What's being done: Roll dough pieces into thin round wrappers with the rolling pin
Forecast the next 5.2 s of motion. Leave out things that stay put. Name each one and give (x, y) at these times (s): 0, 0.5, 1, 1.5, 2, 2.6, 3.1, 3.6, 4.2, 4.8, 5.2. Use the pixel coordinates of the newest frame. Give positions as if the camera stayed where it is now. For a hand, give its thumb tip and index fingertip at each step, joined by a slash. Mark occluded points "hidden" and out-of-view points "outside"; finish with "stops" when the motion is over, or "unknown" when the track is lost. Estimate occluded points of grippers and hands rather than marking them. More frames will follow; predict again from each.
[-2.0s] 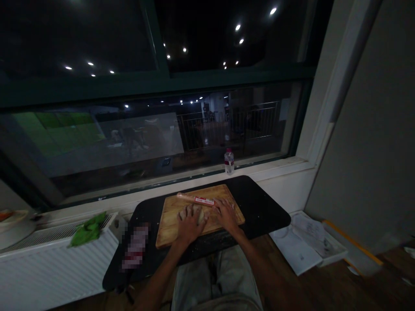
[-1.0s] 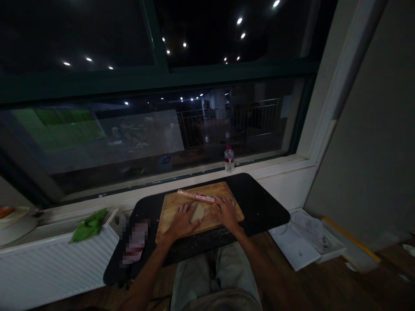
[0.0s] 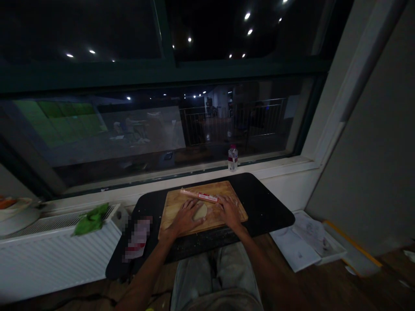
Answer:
wooden rolling pin with red and white label: (203, 196) (203, 196) (203, 196) (203, 197) (202, 198) (198, 204) (198, 201) (195, 204) (194, 209) (194, 216) (195, 216)
left hand: (204, 218)/(204, 202) (205, 217)/(208, 204) (206, 212)/(207, 204) (207, 213)/(207, 201) (203, 220)/(202, 207) (186, 198)/(187, 195) (184, 197)/(186, 193) (182, 199)/(186, 191) (184, 203)/(184, 196) (184, 220)/(183, 207) (183, 218)/(183, 205)
right hand: (219, 204)/(215, 195) (218, 204)/(215, 195) (219, 203)/(215, 194) (218, 204)/(215, 195) (218, 204)/(215, 195) (214, 206)/(209, 198) (210, 193)/(206, 189) (209, 196)/(202, 186) (208, 198)/(207, 189) (212, 212)/(212, 197) (211, 211)/(211, 195)

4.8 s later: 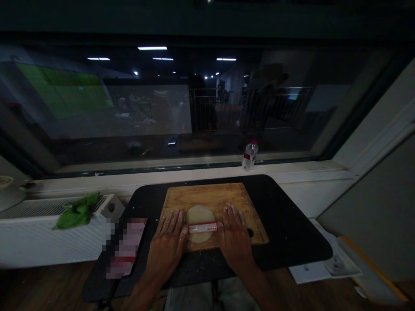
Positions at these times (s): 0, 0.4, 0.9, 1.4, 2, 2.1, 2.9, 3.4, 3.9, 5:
wooden rolling pin with red and white label: (198, 228) (200, 228) (198, 216) (198, 208) (197, 208) (198, 209) (198, 214) (198, 229) (198, 237) (195, 220)
left hand: (185, 231)/(186, 213) (185, 227)/(186, 210) (186, 203)/(186, 194) (185, 189)/(186, 186) (184, 188)/(184, 189) (184, 190)/(184, 189) (185, 201)/(185, 193) (183, 227)/(183, 213) (181, 245)/(184, 227) (189, 212)/(187, 204)
right hand: (221, 225)/(224, 206) (220, 223)/(222, 204) (214, 201)/(213, 190) (211, 189)/(212, 183) (210, 188)/(211, 181) (210, 191)/(211, 184) (213, 199)/(215, 190) (218, 226)/(220, 208) (222, 246)/(223, 223) (214, 224)/(208, 204)

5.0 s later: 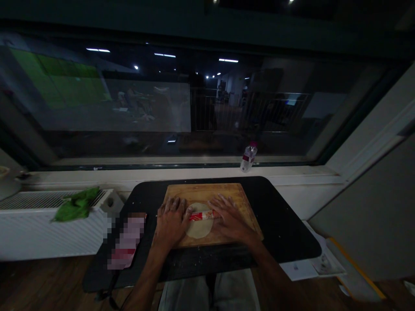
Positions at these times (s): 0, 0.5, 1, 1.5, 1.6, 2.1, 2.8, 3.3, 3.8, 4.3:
left hand: (188, 209)/(186, 200) (205, 219)/(200, 208) (208, 219)/(201, 205) (209, 220)/(201, 203) (209, 220)/(202, 203) (209, 220)/(202, 203) (210, 219)/(201, 203) (209, 219)/(202, 203) (210, 220)/(202, 203) (210, 219)/(199, 200)
right hand: (212, 220)/(207, 202) (217, 226)/(210, 200) (213, 224)/(215, 196) (212, 224)/(214, 198) (213, 224)/(213, 198) (214, 224)/(212, 201) stops

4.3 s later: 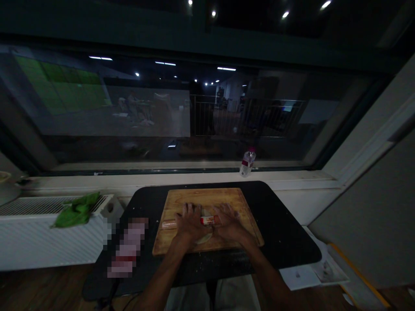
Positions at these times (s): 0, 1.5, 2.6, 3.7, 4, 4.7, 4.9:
left hand: (210, 225)/(199, 205) (209, 228)/(201, 206) stops

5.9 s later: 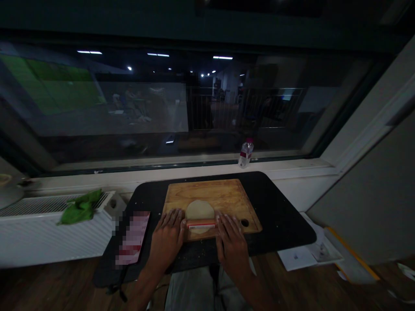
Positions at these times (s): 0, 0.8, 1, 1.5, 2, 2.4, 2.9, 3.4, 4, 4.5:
wooden rolling pin with red and white label: (196, 224) (196, 227) (196, 222) (197, 213) (196, 206) (197, 206) (197, 215) (196, 225) (197, 218) (197, 208)
left hand: (184, 222)/(185, 212) (183, 228)/(183, 216) (183, 217)/(183, 206) (184, 201)/(184, 193) (185, 188)/(184, 184) (184, 189)/(182, 185) (184, 205)/(184, 195) (183, 224)/(184, 214) (184, 210)/(185, 201) (187, 192)/(187, 191)
right hand: (220, 235)/(214, 216) (215, 216)/(212, 207) (214, 209)/(212, 198) (210, 193)/(212, 187) (211, 182)/(210, 182) (212, 186)/(212, 186) (213, 201)/(214, 191) (216, 217)/(214, 208) (213, 202)/(214, 196) (211, 183)/(211, 184)

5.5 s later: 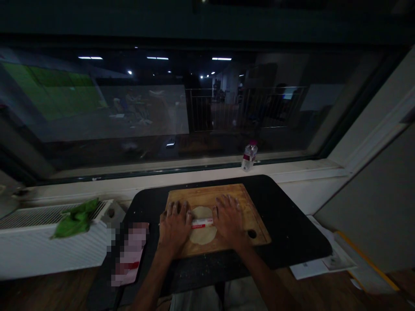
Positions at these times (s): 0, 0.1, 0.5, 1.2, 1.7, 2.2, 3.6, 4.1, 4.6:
wooden rolling pin with red and white label: (199, 223) (199, 224) (200, 231) (200, 226) (199, 215) (198, 210) (200, 230) (200, 225) (199, 213)
left hand: (188, 212)/(187, 202) (188, 215)/(186, 204) (188, 227)/(187, 213) (188, 217)/(188, 206) (191, 199)/(189, 194) (189, 191)/(188, 190) (191, 236)/(190, 218) (192, 226)/(190, 211) (192, 202)/(188, 195)
right hand: (215, 206)/(216, 198) (216, 209)/(216, 201) (218, 221)/(216, 213) (215, 211)/(215, 204) (212, 193)/(214, 194) (213, 183)/(213, 189) (218, 231)/(217, 212) (215, 222)/(214, 205) (211, 199)/(213, 189)

